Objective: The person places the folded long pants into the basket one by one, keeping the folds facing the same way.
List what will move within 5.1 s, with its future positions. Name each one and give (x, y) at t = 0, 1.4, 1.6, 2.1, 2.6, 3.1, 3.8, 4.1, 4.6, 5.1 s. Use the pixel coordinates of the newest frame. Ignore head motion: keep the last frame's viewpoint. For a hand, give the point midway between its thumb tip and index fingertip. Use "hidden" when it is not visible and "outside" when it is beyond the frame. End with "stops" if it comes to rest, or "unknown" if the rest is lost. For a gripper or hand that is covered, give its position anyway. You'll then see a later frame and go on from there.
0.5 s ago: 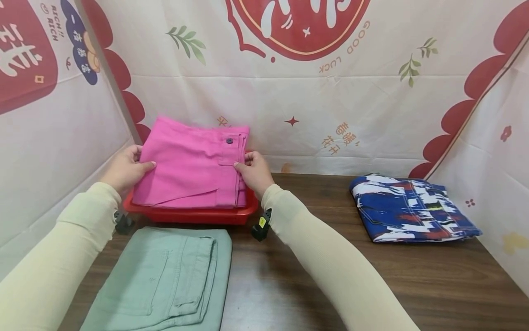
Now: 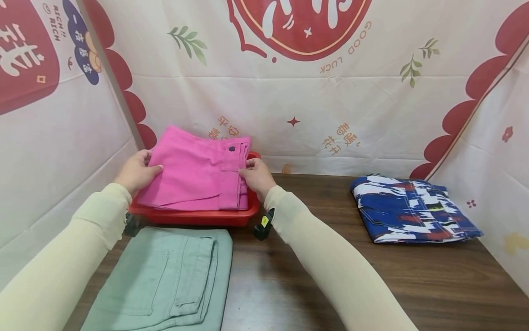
folded pink pants: (198, 173) (198, 184) (198, 185) (200, 188) (203, 189) (209, 189) stops
left hand: (169, 162) (176, 175) (177, 175) unknown
right hand: (249, 167) (242, 173) (239, 176) (237, 182) (238, 177) (281, 160) (391, 190) (418, 203) (412, 212) (410, 215)

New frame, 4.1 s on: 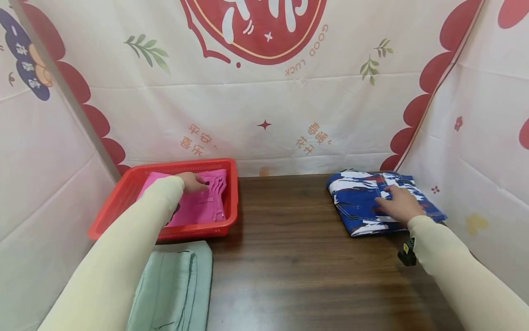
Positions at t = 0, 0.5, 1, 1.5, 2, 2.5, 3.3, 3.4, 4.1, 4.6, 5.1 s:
left hand: (214, 186) (216, 194) (216, 195) (217, 199) (196, 189) (180, 196) unknown
right hand: (388, 195) (384, 203) stops

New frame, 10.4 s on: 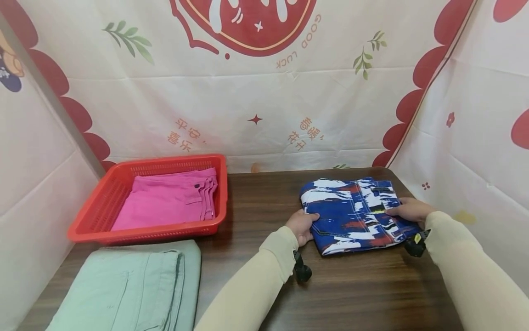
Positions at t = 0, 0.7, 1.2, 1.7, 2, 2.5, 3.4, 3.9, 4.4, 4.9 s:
folded blue, white and red patterned pants: (355, 216) (359, 209) (360, 203) (358, 198) (357, 197) (359, 193) (353, 190) (349, 191) (346, 190) (343, 188)
left hand: (327, 211) (327, 206) (327, 198) (322, 194) (322, 191) (321, 187) (313, 185) (310, 184) (305, 182) (301, 182)

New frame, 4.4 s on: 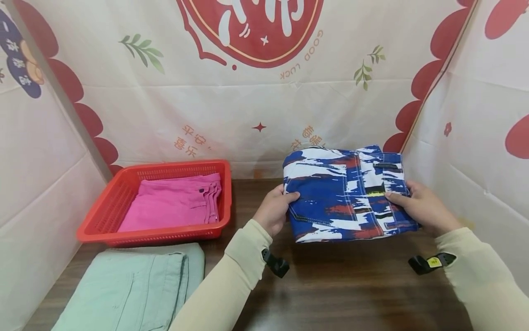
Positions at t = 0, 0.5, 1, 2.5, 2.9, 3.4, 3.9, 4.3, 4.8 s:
folded blue, white and red patterned pants: (347, 195) (344, 193) (339, 193) (323, 192) (318, 192) (311, 195) (304, 198) (300, 198) (293, 195)
left hand: (308, 187) (304, 187) (299, 186) (281, 185) (277, 186) (269, 189) (263, 193) (258, 193) (251, 192)
right hand: (397, 187) (395, 186) (391, 186) (375, 183) (371, 183) (365, 184) (359, 187) (353, 186) (346, 184)

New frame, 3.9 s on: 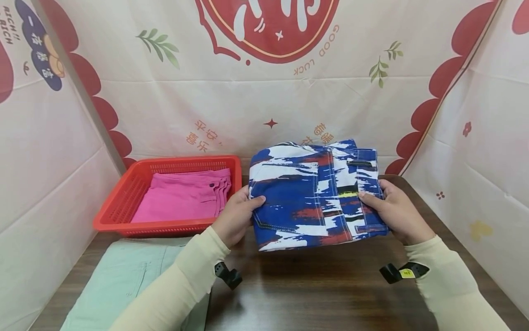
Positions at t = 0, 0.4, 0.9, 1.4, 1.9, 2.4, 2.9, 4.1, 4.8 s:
folded blue, white and red patterned pants: (316, 196) (311, 195) (304, 192) (298, 189) (293, 189) (286, 186) (280, 186) (268, 185) (263, 188)
left hand: (274, 189) (269, 189) (262, 188) (256, 185) (251, 183) (244, 182) (238, 181) (226, 180) (221, 180)
right hand: (372, 186) (367, 185) (359, 183) (353, 179) (347, 178) (340, 176) (335, 177) (322, 177) (317, 180)

